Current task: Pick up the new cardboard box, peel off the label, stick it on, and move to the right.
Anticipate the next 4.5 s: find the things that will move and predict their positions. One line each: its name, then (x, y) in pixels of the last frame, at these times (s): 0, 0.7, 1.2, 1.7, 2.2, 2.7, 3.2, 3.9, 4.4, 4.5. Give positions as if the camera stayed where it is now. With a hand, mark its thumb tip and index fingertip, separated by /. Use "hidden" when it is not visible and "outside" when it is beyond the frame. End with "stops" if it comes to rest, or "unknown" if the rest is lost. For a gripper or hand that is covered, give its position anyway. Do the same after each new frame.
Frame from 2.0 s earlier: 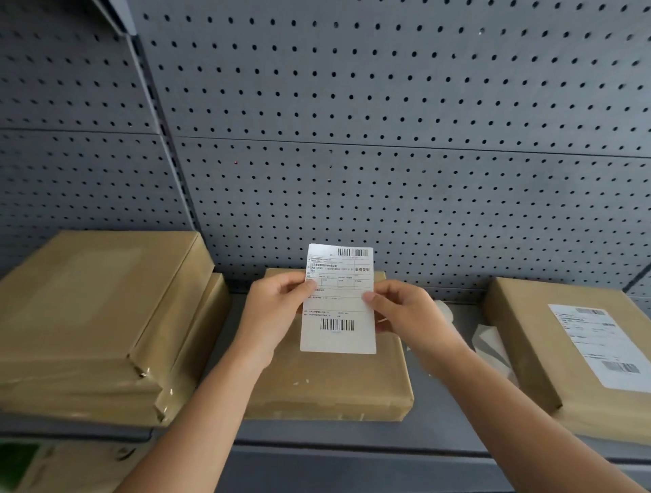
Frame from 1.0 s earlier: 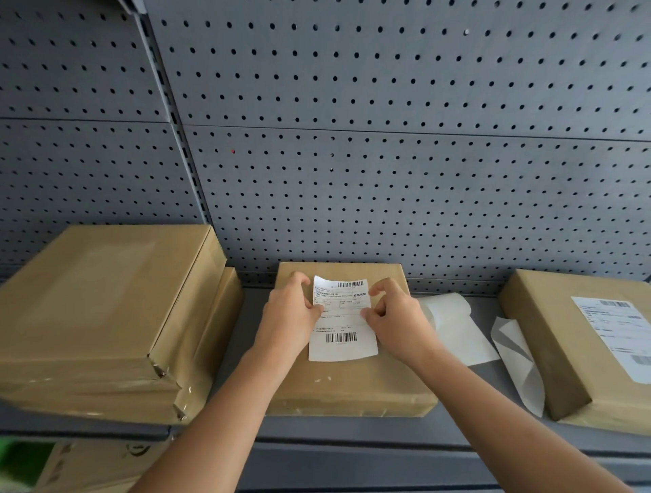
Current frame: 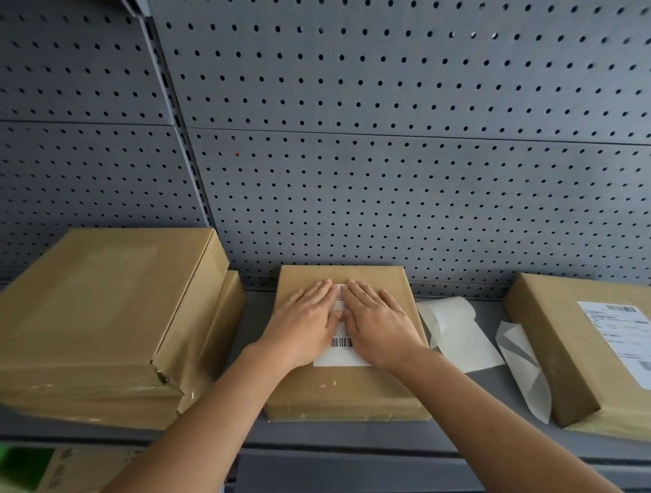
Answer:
brown cardboard box: (346, 344) (346, 344) (346, 344) (346, 344) (346, 344) (354, 348) (418, 334) outside outside outside
white shipping label: (341, 325) (342, 320) (345, 326) (345, 326) (345, 326) (347, 326) (404, 307) outside outside outside
left hand: (338, 306)/(336, 277) (341, 332)/(340, 297) (326, 338)/(316, 301) (346, 386)/(341, 335) (291, 366)/(264, 323) (299, 342)/(296, 334) (348, 323)/(349, 309) (631, 294)/(614, 282) outside/(623, 304) outside/(613, 305)
right hand: (347, 307)/(345, 285) (350, 335)/(342, 302) (380, 344)/(381, 309) (354, 385)/(348, 347) (421, 376)/(430, 333) (404, 347)/(404, 330) (483, 335)/(475, 310) outside outside outside

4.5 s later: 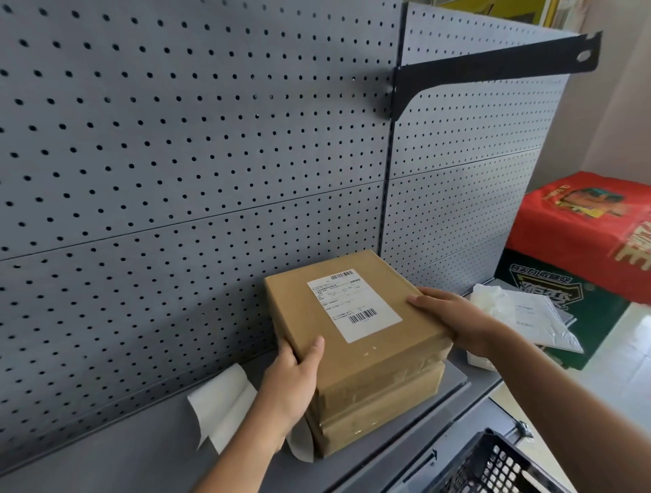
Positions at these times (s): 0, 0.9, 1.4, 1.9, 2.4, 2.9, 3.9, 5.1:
brown cardboard box: (353, 322) (340, 333) stops
left hand: (318, 334)/(309, 331) (231, 328)/(215, 316) outside outside unknown
right hand: (409, 298)/(401, 294) (359, 295)/(359, 277) (202, 316)/(206, 290) outside outside outside (31, 452)/(32, 427) (130, 459)/(146, 431)

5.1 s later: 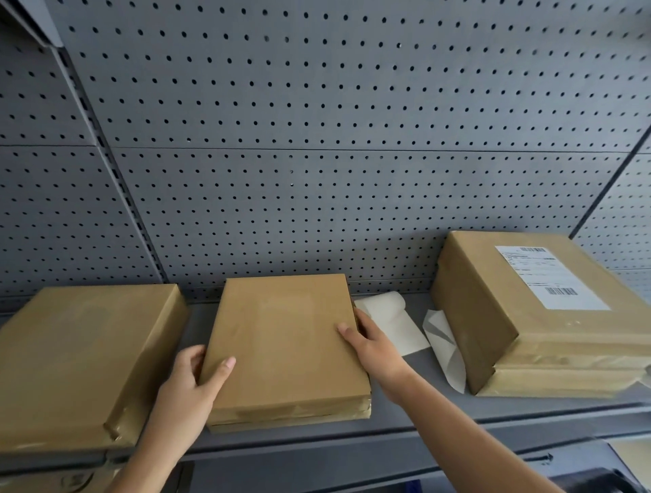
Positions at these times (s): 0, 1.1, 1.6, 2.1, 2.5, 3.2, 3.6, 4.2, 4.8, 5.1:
white shipping label: hidden hidden hidden (413, 309) (413, 306) (412, 321) (405, 334) (411, 337) (400, 328) (395, 326)
white label backing strip: (397, 323) (388, 317) (401, 292) (424, 315) (423, 360) (413, 371) (413, 384) (423, 379) (398, 376) (392, 367)
left hand: (233, 359)/(208, 345) (366, 318)/(375, 312) (369, 303)/(378, 305) (389, 292)/(395, 298) (398, 312)/(402, 299) (397, 321)/(410, 313) (391, 284)/(407, 299) (390, 290)/(396, 296) (374, 294)/(379, 303) (375, 300)/(376, 291)
right hand: (343, 321)/(346, 309) (382, 320)/(377, 294) (412, 264)/(404, 258) (437, 345)/(430, 328) (451, 334)/(442, 324) (408, 300)/(402, 276) (412, 295)/(405, 284) (403, 295)/(398, 286) (433, 291)/(427, 288) (441, 296)/(434, 292)

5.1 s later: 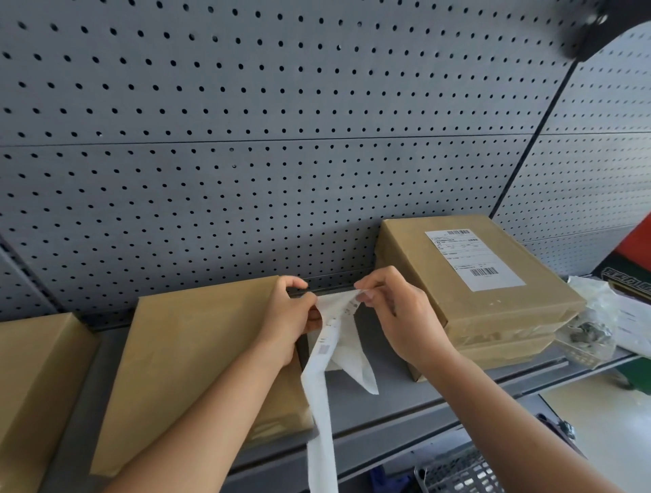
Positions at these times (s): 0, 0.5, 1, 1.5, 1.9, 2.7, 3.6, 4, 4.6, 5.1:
white shipping label: (331, 327) (343, 324) (373, 284) (397, 273) (385, 288) (289, 301) (199, 329) (203, 350) (205, 354) (207, 356)
white label backing strip: (320, 381) (341, 382) (340, 358) (364, 354) (351, 381) (337, 373) stops
left hand: (310, 301)/(311, 291) (336, 304)/(331, 293) (319, 308)/(333, 305) (327, 316)/(337, 312) (336, 299)/(339, 294) (275, 272)/(282, 274) (174, 320)/(188, 311) (184, 337)/(172, 320) (187, 341)/(167, 316) (192, 334)/(190, 302)
right hand: (373, 291)/(366, 289) (378, 290)/(374, 286) (406, 263)/(403, 258) (442, 230)/(435, 212) (408, 236)/(396, 223) (315, 249)/(305, 219) (236, 318)/(228, 327) (232, 331)/(241, 315) stops

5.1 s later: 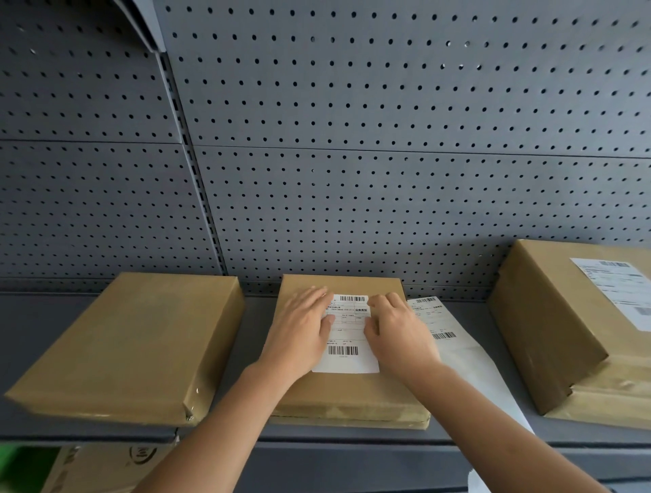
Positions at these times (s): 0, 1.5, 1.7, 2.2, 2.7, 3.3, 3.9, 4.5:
brown cardboard box: (346, 351) (346, 351) (346, 351) (346, 351) (346, 351) (343, 348) (391, 302) (596, 246)
white shipping label: (346, 333) (339, 331) (342, 332) (342, 332) (342, 332) (342, 333) (392, 284) (603, 218)
left hand: (333, 312)/(331, 286) (328, 337)/(326, 305) (309, 333)/(305, 302) (331, 391)/(335, 340) (291, 368)/(276, 327) (292, 344)/(295, 338) (323, 297)/(333, 290) (513, 229)/(521, 233)
right hand: (369, 317)/(369, 304) (356, 343)/(358, 308) (370, 340)/(380, 308) (337, 394)/(341, 357) (402, 385)/(411, 338) (391, 351)/(395, 328) (456, 301)/(452, 284) outside

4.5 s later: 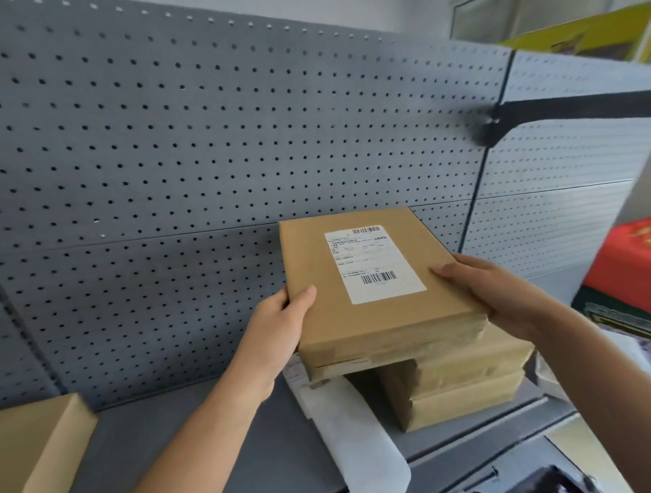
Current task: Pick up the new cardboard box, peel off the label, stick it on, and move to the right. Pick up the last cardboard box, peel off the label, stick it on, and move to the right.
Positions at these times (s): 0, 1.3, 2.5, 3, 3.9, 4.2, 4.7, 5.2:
brown cardboard box: (374, 285) (454, 283) hidden hidden hidden (350, 296) stops
white shipping label: (372, 263) (455, 264) hidden hidden hidden hidden (382, 271) (382, 271)
brown cardboard box: (36, 447) (36, 447) (36, 447) outside (123, 445) (192, 419) (209, 427) (209, 427)
left hand: (311, 286)/(323, 286) (408, 275)/(384, 273) outside outside outside (92, 443)/(74, 479) (133, 447)/(111, 483) (149, 439)/(123, 423)
right hand: (433, 268)/(422, 268) (499, 262)/(496, 258) (92, 365)/(98, 336) outside/(49, 406) (164, 391)/(180, 370) (231, 377)/(243, 360) (253, 385)/(254, 371) (270, 368)/(270, 359)

